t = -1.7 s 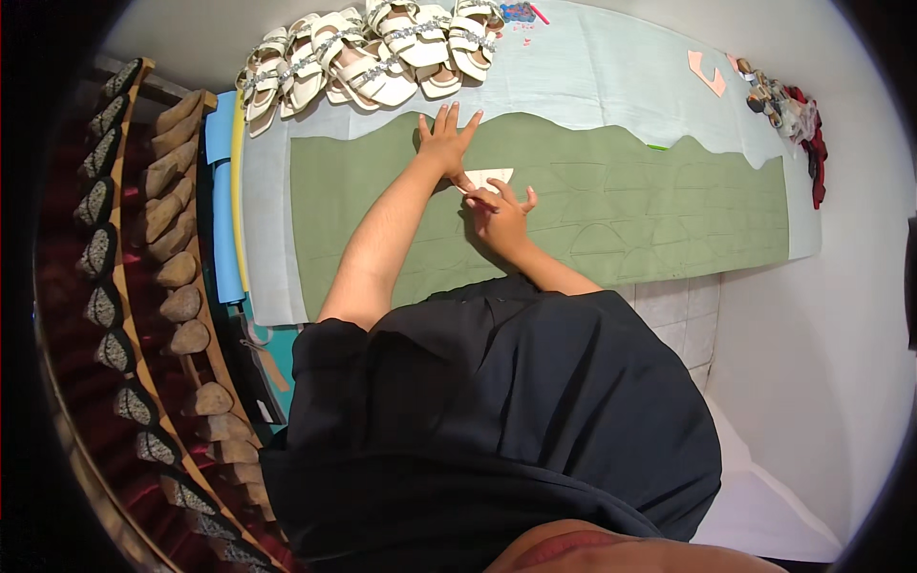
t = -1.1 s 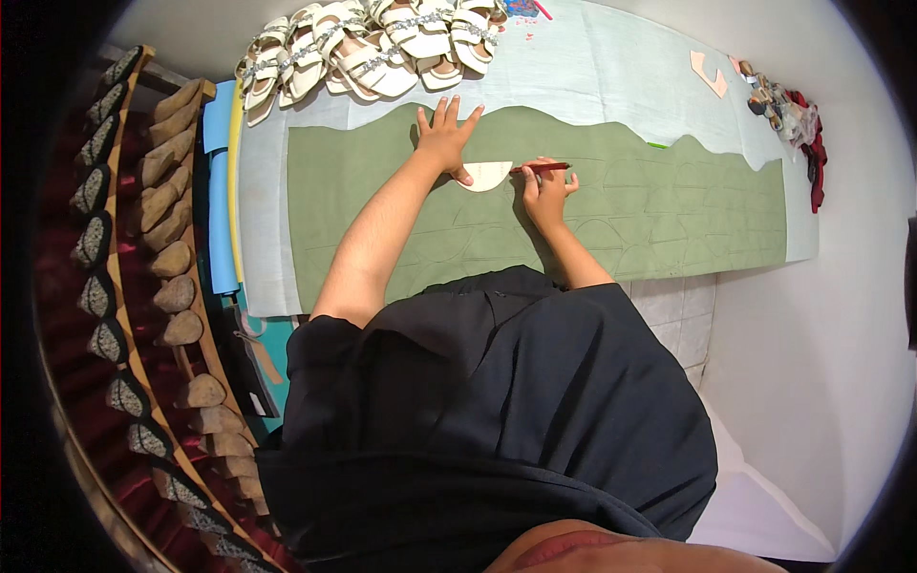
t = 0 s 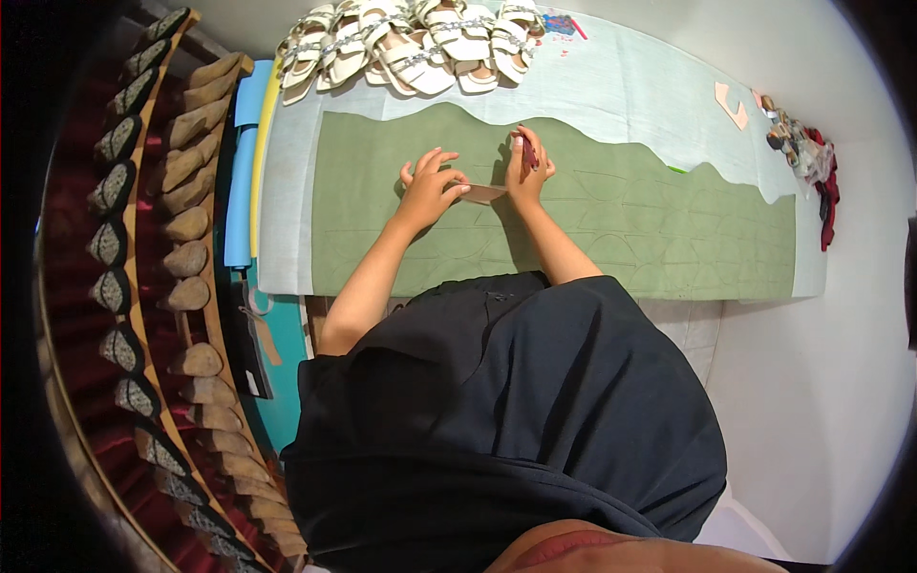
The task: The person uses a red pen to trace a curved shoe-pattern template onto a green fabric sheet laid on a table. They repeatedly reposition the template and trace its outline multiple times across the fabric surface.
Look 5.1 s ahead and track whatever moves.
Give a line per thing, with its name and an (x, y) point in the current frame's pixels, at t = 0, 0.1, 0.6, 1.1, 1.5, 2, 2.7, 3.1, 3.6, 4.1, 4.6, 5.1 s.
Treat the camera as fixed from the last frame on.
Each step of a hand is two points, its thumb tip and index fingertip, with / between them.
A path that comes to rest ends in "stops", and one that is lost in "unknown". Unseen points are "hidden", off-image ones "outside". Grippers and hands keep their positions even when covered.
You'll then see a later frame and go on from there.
semicircular pattern template: (481, 193) (468, 204) (464, 200) (457, 207) stops
red pen: (527, 153) (530, 158) (519, 166) (518, 168) (518, 169) (516, 169) (513, 170) (504, 179) stops
left hand: (465, 193)/(461, 189) (454, 202)/(448, 200) (450, 201)/(447, 198) (445, 217)/(449, 213) (448, 202)/(445, 200) (451, 204)/(448, 199) (452, 202)/(449, 200) (452, 201)/(449, 199) (452, 201)/(448, 198) (450, 201)/(446, 199) (453, 210)/(448, 198) (450, 212)/(450, 200)
right hand: (519, 141)/(519, 130) (519, 148)/(518, 137) (511, 163)/(513, 152) stops

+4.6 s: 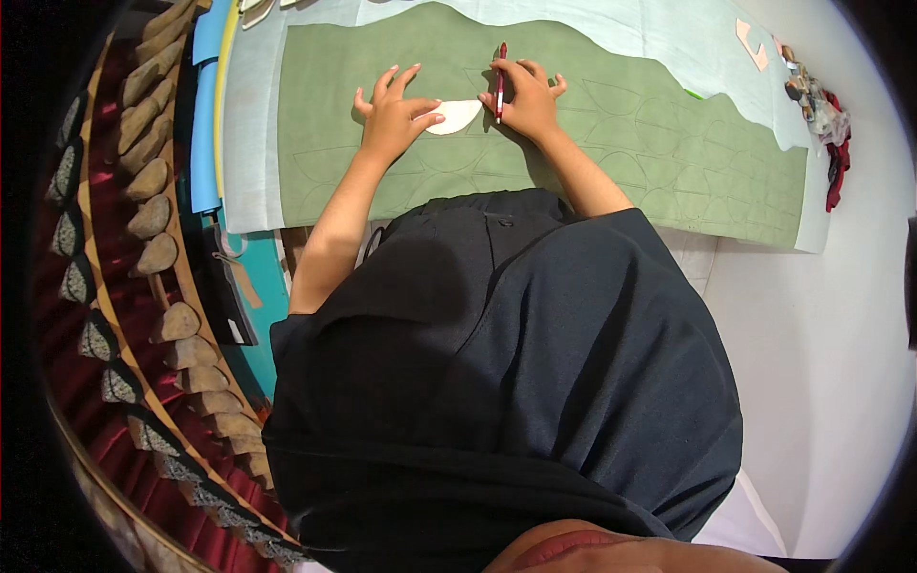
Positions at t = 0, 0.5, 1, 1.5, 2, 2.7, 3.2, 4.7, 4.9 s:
semicircular pattern template: (451, 116) (449, 116) (447, 113) (428, 116) (431, 111) (428, 116) (426, 116) (448, 111) (446, 112)
red pen: (500, 83) (499, 85) (507, 93) (445, 81) (452, 73) (442, 74) (435, 80) (446, 152) (428, 152)
left hand: (441, 119)/(435, 106) (438, 121)/(438, 108) (456, 140)/(445, 122) (451, 150)/(436, 127) (457, 150)/(446, 130) (446, 149)/(444, 138) (444, 150)/(444, 136) (418, 115)/(447, 27) (411, 112)/(443, 27)
right hand: (480, 99)/(493, 67) (484, 99)/(493, 69) (492, 86)/(494, 67) (429, 91)/(427, 84) (434, 82)/(433, 79) (422, 90)/(426, 90) (422, 94)/(435, 93) (440, 146)/(426, 137) (422, 140)/(411, 133)

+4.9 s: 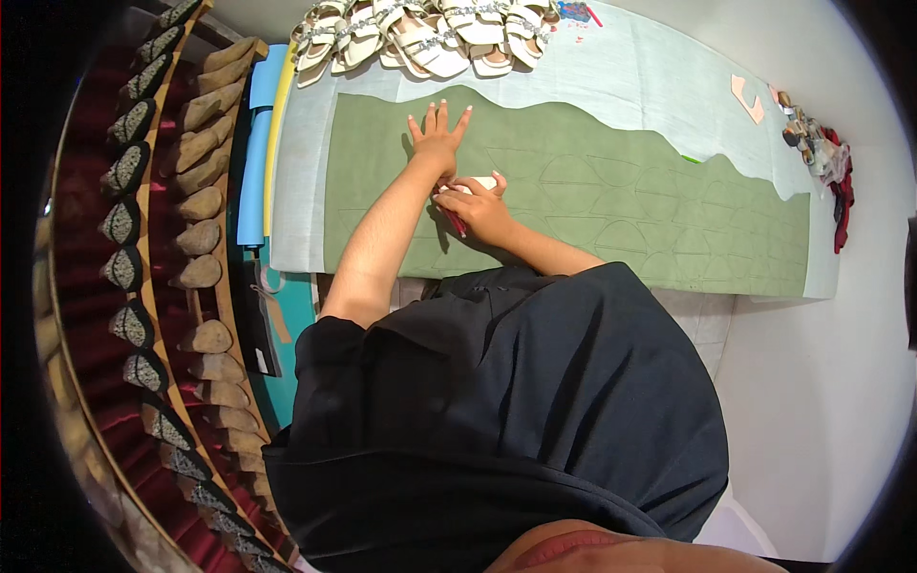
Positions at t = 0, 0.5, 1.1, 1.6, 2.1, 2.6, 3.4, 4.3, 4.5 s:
semicircular pattern template: (471, 185) (470, 186) (471, 186) (469, 189) (471, 189) (472, 189) (473, 187) (469, 154) (469, 158)
red pen: (454, 219) (450, 216) (464, 203) (499, 181) (517, 163) (529, 158) (532, 161) (512, 169) (513, 168)
right hand: (449, 209)/(440, 202) (448, 202)/(438, 194) (458, 206)/(458, 200) (488, 194)/(491, 193) (506, 175)/(504, 175) (512, 166)/(511, 167) (521, 159)/(516, 148) (513, 171)/(508, 154) (514, 169)/(509, 153)

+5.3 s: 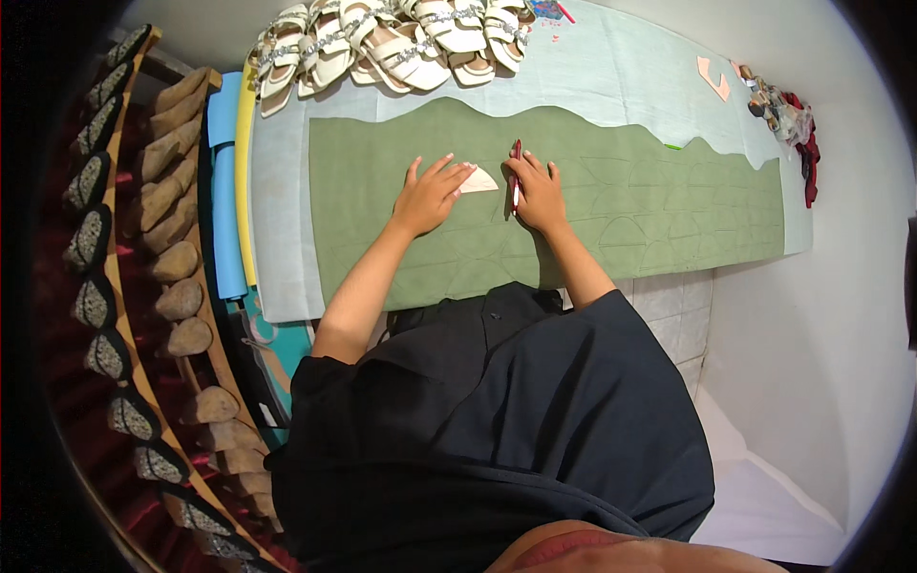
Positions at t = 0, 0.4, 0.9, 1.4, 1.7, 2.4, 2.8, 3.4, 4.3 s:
left hand: (456, 192)/(472, 167) (440, 176)/(444, 150) (430, 192)/(439, 182) (427, 194)/(437, 187) (431, 194)/(438, 182) (431, 194)/(438, 183) (431, 194)/(438, 183) (435, 194)/(438, 183) (472, 222)/(468, 192)
right hand: (515, 180)/(509, 163) (512, 176)/(507, 161) (498, 184)/(507, 160) (498, 185)/(505, 163) (503, 183)/(507, 163) (501, 184)/(506, 163) (502, 182)/(506, 162) (497, 187)/(505, 163) (504, 173)/(507, 155)

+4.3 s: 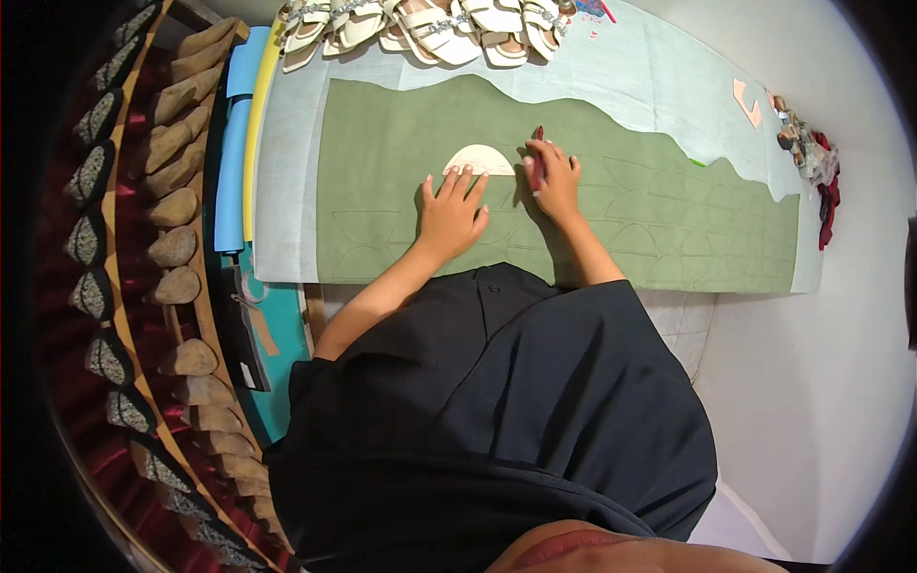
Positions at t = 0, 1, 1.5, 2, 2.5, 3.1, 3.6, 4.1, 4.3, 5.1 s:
red pen: (537, 159) (468, 139) (492, 123) (537, 148) (546, 175) (473, 193) (470, 200) (511, 187) (541, 185) (525, 144)
left hand: (480, 206)/(481, 174) (486, 211)/(475, 177) (478, 203)/(475, 174) (464, 175)/(469, 176) (461, 168)/(463, 170) (455, 158)/(483, 131) (453, 160)/(484, 124) (454, 160)/(480, 126) (454, 159)/(477, 127) (465, 168)/(466, 143)
right hand: (521, 160)/(527, 143) (448, 152)/(459, 151) (475, 131)/(482, 134) (518, 146)/(523, 150) (527, 171)/(531, 171) (455, 194)/(457, 185) (452, 194)/(453, 187) (488, 184)/(489, 178) (524, 178)/(523, 178) (514, 138)/(515, 130)

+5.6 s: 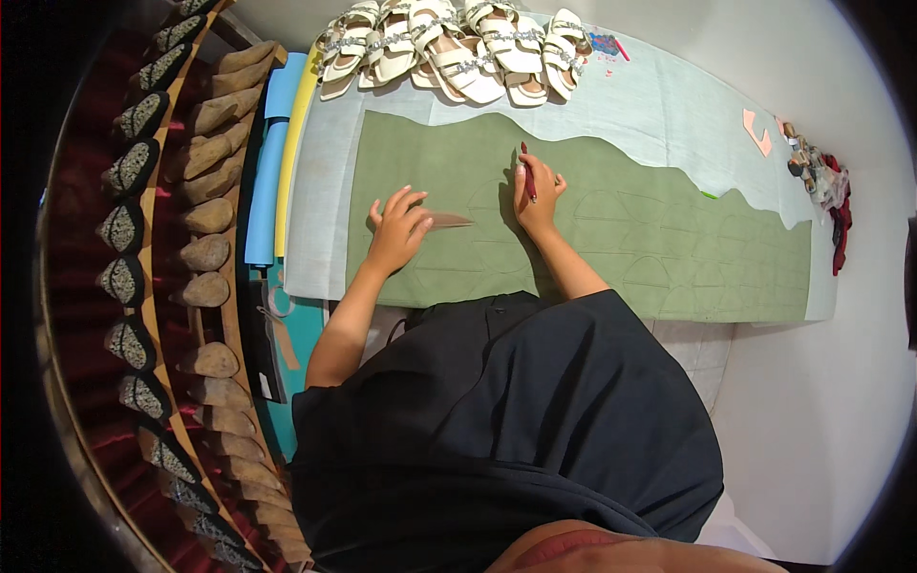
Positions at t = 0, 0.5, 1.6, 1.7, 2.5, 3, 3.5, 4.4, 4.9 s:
red pen: (527, 172) (526, 175) (497, 222) (496, 223) (514, 204) (437, 196) (427, 199) (509, 216) (512, 224)
left hand: (430, 222)/(432, 217) (441, 215)/(433, 204) (434, 235)/(434, 208) (430, 231)/(433, 208) (431, 240)/(445, 228) (452, 262)/(446, 238) (454, 259)/(448, 232) (432, 248)/(449, 232) (433, 230)/(446, 232)
right hand: (520, 169)/(522, 158) (517, 172)/(517, 160) (482, 236)/(481, 228) (482, 236)/(481, 228) (497, 211)/(494, 201) (426, 204)/(430, 203) (416, 212)/(424, 208) (496, 219)/(497, 221) (498, 227)/(498, 229)

